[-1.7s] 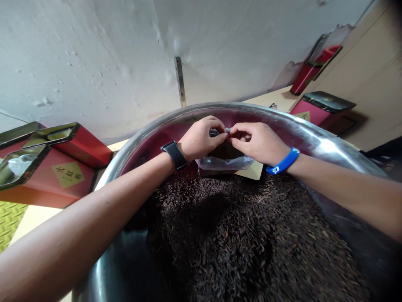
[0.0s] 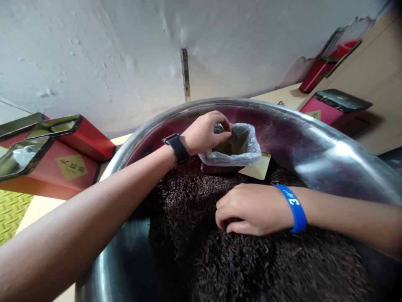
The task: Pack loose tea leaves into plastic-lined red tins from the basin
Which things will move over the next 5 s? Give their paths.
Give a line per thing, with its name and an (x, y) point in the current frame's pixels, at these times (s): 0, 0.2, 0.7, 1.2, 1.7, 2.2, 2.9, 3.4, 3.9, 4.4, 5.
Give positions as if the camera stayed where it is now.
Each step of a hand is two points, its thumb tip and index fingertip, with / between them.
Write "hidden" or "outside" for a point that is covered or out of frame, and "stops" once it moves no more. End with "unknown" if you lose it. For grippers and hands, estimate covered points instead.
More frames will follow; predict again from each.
right hand: (231, 230)/(225, 233) (231, 225)/(225, 230) (232, 215)/(225, 220) (241, 138)/(241, 139) (241, 136)/(244, 144) (239, 142)/(230, 143) (241, 278)/(195, 205) (225, 264)/(198, 210) (224, 253)/(203, 217) (223, 252)/(204, 219) (220, 236)/(196, 206)

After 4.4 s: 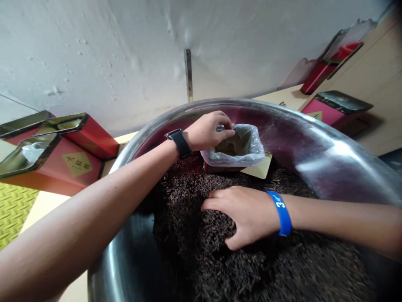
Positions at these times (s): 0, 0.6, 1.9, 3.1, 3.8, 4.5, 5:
left hand: (234, 132)/(232, 134) (234, 131)/(234, 133) (230, 130)/(233, 132) (227, 128)/(233, 128) (227, 128)/(233, 126) (226, 127)/(233, 127) (221, 126)/(226, 122)
right hand: (226, 246)/(207, 215) (224, 230)/(200, 202) (230, 260)/(204, 213) (275, 298)/(245, 246) (236, 163)/(224, 127) (233, 178)/(227, 177) (230, 177)/(231, 181)

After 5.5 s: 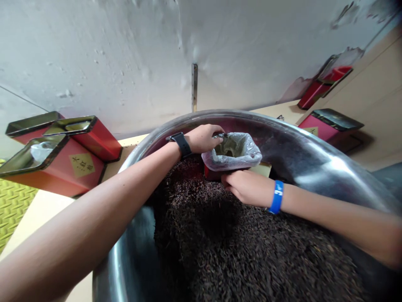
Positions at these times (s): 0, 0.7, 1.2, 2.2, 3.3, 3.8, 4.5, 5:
red tin with plastic liner: (232, 156) (231, 164) (234, 165) stops
left hand: (222, 139)/(225, 135) (235, 143)/(239, 143) (241, 144)/(242, 144) (241, 143)/(240, 145) (236, 143)/(238, 146) (238, 142)/(239, 145) (239, 140)/(241, 139) (236, 144)/(236, 144)
right hand: (229, 188)/(228, 188) (243, 148)/(239, 145) (243, 143)/(242, 143) (242, 145)/(242, 143) (244, 149)/(240, 149) (244, 148)/(241, 148) (245, 144)/(243, 145) (244, 145)/(241, 146)

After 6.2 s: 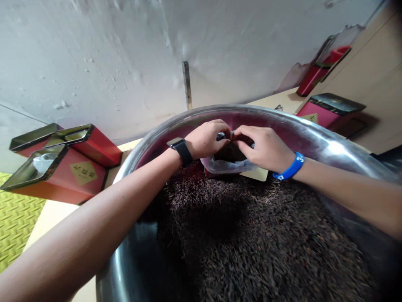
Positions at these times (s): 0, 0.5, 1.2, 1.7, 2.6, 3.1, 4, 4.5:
red tin with plastic liner: (229, 160) (228, 161) (231, 155) (232, 154) (231, 155) (227, 156) (228, 160) (233, 169)
handful of dark tea leaves: hidden hidden hidden hidden hidden hidden (235, 173) (239, 151)
left hand: (229, 140)/(232, 139) (232, 138)/(228, 141) (225, 138)/(233, 139) (224, 140)/(232, 141) (223, 139)/(231, 141) (226, 141)/(231, 141) (227, 146)/(233, 143) (228, 149)/(232, 150)
right hand: (239, 143)/(231, 142) (236, 142)/(233, 145) outside/(192, 296) outside/(210, 285) (216, 233)/(205, 232) (222, 173)/(216, 164) (223, 184)/(219, 171) (229, 159)/(229, 150)

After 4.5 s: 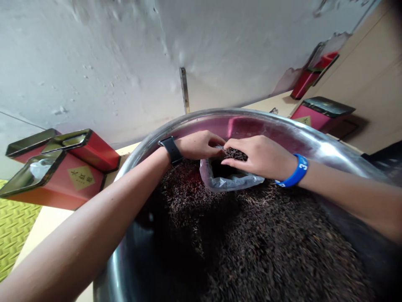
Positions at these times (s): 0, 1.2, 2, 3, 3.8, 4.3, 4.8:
right hand: (225, 162)/(225, 153) (226, 163)/(229, 154) (226, 163)/(229, 154) (228, 163)/(229, 156) (228, 160)/(223, 155) (227, 230)/(224, 236) (221, 232)/(221, 233)

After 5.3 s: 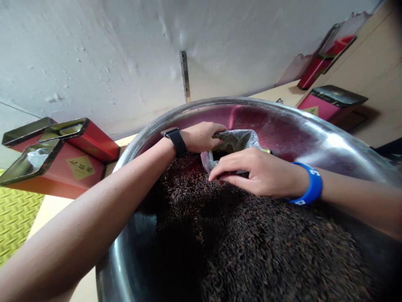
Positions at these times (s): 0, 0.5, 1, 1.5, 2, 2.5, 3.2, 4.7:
red tin with plastic liner: (230, 149) (229, 149) (229, 158) (228, 157) (228, 157) (227, 157) (228, 158) (231, 150)
right hand: (226, 179)/(210, 181) (225, 171)/(213, 173) (240, 142)/(226, 147) (237, 141)/(223, 141) (235, 145)/(222, 148) (232, 144)/(224, 149) (235, 143)/(224, 146) (225, 200)/(217, 190)

